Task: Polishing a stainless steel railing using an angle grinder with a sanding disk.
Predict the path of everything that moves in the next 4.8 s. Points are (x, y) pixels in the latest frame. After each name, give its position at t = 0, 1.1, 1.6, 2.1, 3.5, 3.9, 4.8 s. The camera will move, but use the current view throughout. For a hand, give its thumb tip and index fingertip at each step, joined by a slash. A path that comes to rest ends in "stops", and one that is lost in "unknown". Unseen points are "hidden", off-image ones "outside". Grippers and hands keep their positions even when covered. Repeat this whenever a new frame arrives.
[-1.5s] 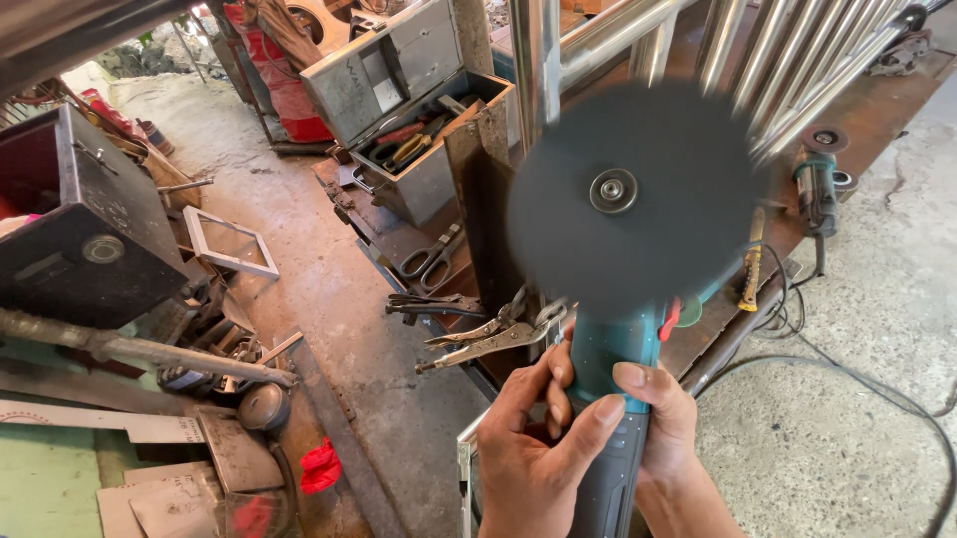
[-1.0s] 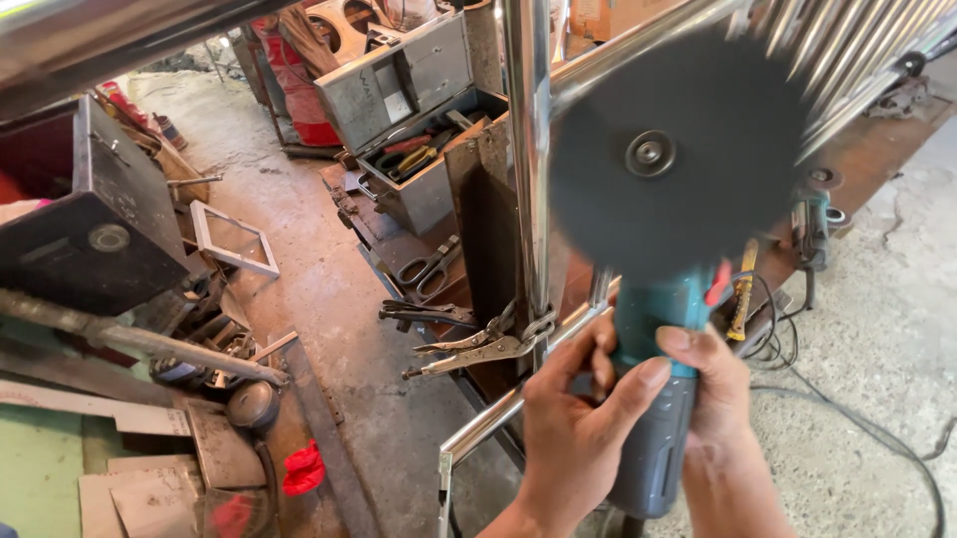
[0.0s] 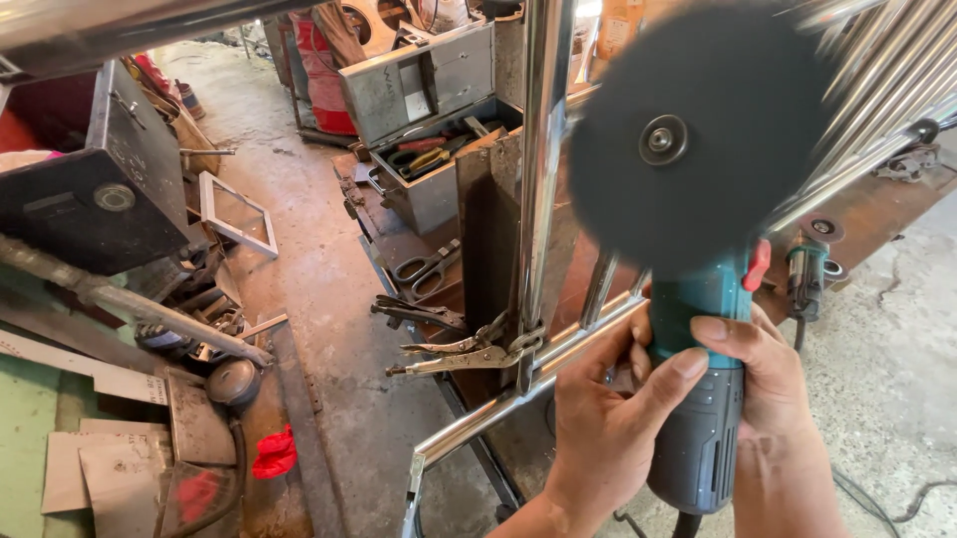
teal angle grinder with large dark sanding disk: (700, 287) (719, 272) (735, 299) (711, 304) (728, 290) (720, 296) (743, 281)
left hand: (689, 366)/(678, 322) (755, 351)/(696, 303) (755, 374)/(712, 324) (723, 378)/(701, 336) (733, 366)/(707, 312) (729, 368)/(706, 313) (751, 359)/(733, 305)
right hand: (708, 332)/(659, 284) (744, 315)/(672, 284) (751, 347)/(698, 314) (721, 348)/(677, 310) (741, 339)/(696, 293) (738, 339)/(698, 305) (757, 336)/(715, 301)

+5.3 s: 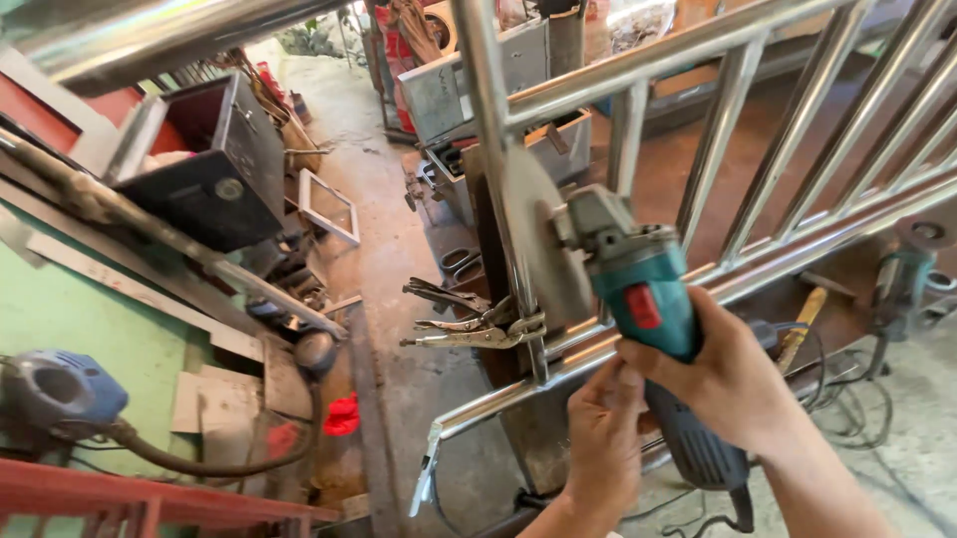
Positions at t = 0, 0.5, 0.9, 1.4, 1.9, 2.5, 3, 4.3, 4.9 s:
teal angle grinder with large dark sanding disk: (646, 291) (605, 345) (607, 339) (585, 322) (578, 315) (576, 311) (570, 316) (577, 311) (584, 312)
left hand: (632, 374)/(652, 351) (601, 421)/(629, 386) (614, 419)/(623, 375) (593, 407)/(612, 385) (592, 396)/(602, 366) (595, 390)/(602, 355) (582, 412)/(567, 380) (598, 390)/(617, 352) (599, 399)/(610, 364)
right hand: (635, 360)/(641, 312) (613, 413)/(625, 340) (621, 412)/(626, 337) (608, 390)/(601, 307) (605, 381)/(591, 298) (608, 375)/(589, 293) (614, 373)/(592, 287) (617, 375)/(601, 284) (631, 375)/(611, 285)

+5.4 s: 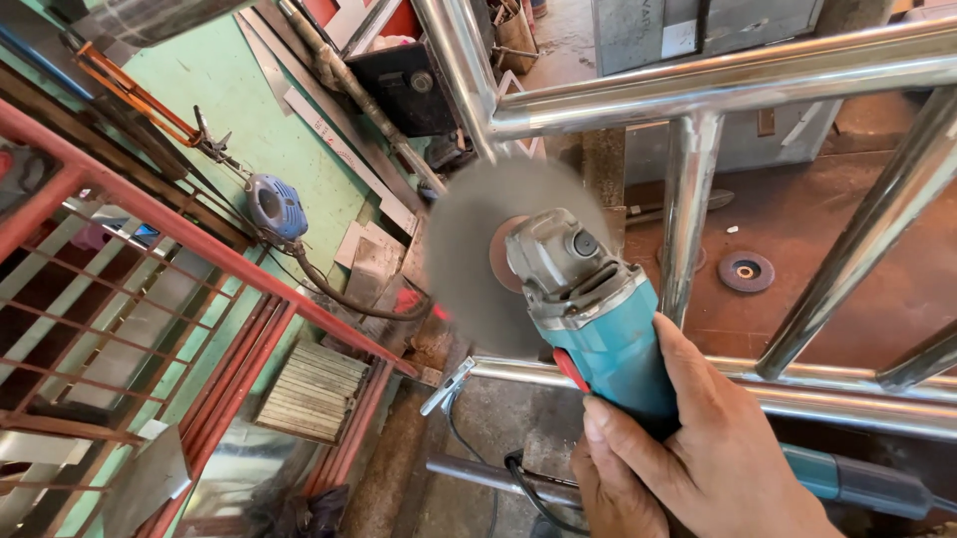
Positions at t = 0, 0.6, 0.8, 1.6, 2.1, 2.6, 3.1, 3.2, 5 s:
teal angle grinder with large dark sanding disk: (606, 335) (619, 318) (622, 310) (761, 136) (750, 118) (721, 149) (721, 136) (714, 138) (632, 153)
left hand: (586, 427)/(636, 397) (621, 420)/(662, 376) (639, 419)/(670, 373) (751, 273)/(792, 211) (721, 262)/(770, 189) (737, 260)/(787, 237) (723, 257)/(775, 222) (718, 253)/(767, 217) (615, 249)/(718, 213)
right hand: (611, 429)/(647, 321) (638, 416)/(642, 314) (645, 407)/(648, 315) (884, 114)/(834, 109) (881, 87)/(834, 94) (814, 147)/(790, 130) (828, 118)/(806, 116) (832, 114)/(803, 120) unknown

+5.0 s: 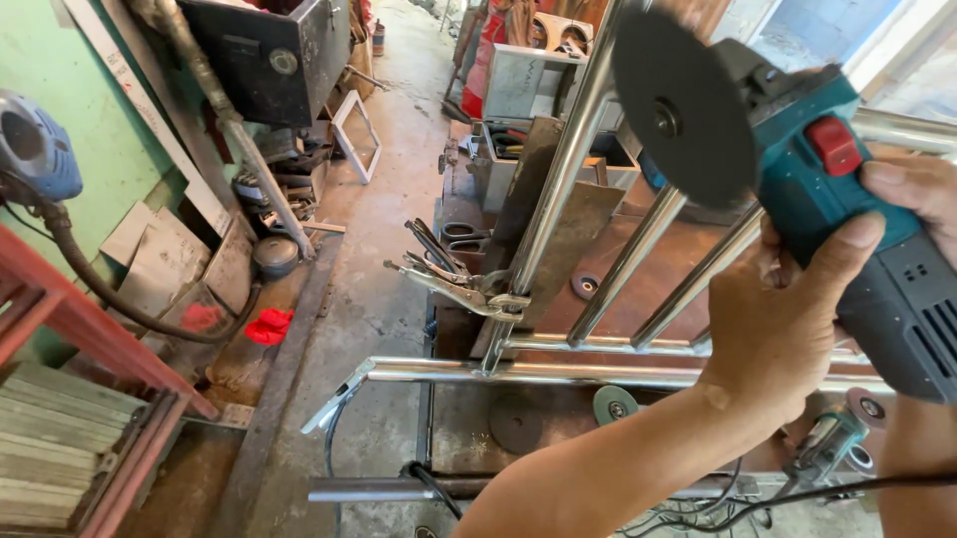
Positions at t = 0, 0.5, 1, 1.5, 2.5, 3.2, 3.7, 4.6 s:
teal angle grinder with large dark sanding disk: (815, 172) (817, 187) (830, 240) (807, 253) (756, 345) (672, 314) (769, 368) (833, 336)
left hand: (857, 239)/(842, 228) (854, 255)/(838, 251) (863, 328)/(805, 317) (826, 329)/(773, 318) (761, 447)/(691, 330) (683, 377)/(648, 298) (789, 401)/(746, 350) (885, 354)/(824, 322)

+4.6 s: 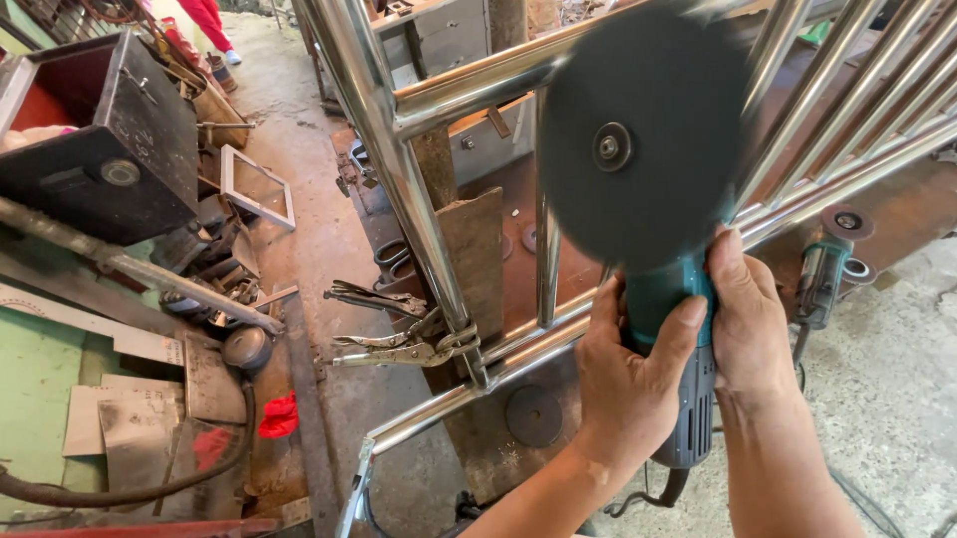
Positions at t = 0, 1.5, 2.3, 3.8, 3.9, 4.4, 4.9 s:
teal angle grinder with large dark sanding disk: (668, 276) (639, 300) (654, 334) (590, 330) (572, 329) (525, 319) (522, 315)
left hand: (696, 313)/(651, 267) (670, 333)/(618, 285) (663, 397)/(621, 323) (581, 400)/(558, 319) (562, 398)/(545, 314) (483, 385)/(503, 307) (483, 380)/(504, 301)
right hand: (737, 239)/(677, 254) (711, 271)/(651, 272) (731, 330)/(686, 289) (669, 332)/(625, 296) (658, 330)/(618, 291) (609, 333)/(580, 291) (602, 326)/(577, 283)

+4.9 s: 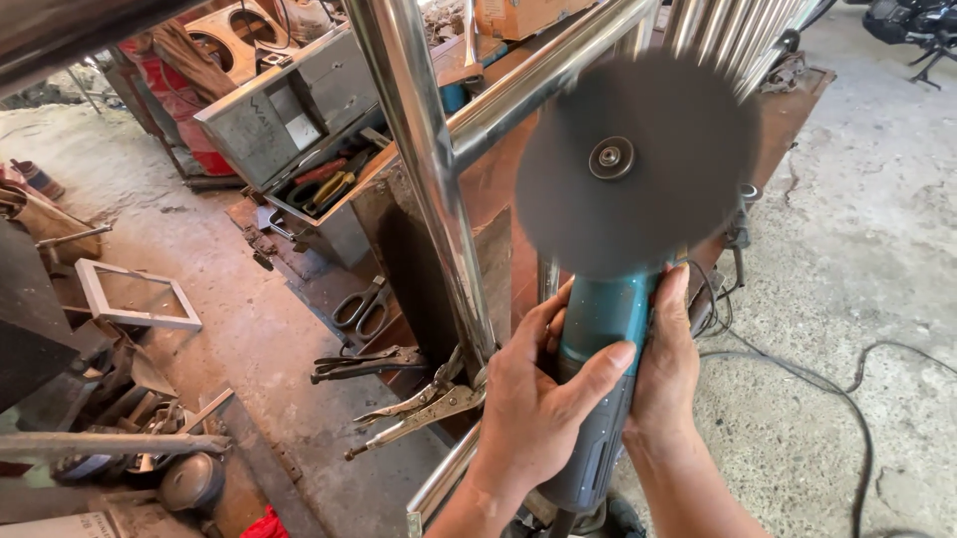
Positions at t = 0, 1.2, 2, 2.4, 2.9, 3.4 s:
teal angle grinder with large dark sanding disk: (607, 296) (656, 286) (663, 276) (672, 267) (685, 253) (693, 245)
left hand: (623, 360)/(581, 289) (695, 320)/(637, 268) (709, 301)/(643, 255) (720, 291)/(654, 246) (737, 281)/(664, 238) (750, 273)/(671, 231)
right hand: (686, 281)/(633, 255) (700, 239)/(645, 240) (700, 226)/(650, 243) (709, 217)/(653, 229) (726, 205)/(670, 206) (735, 196)/(677, 205)

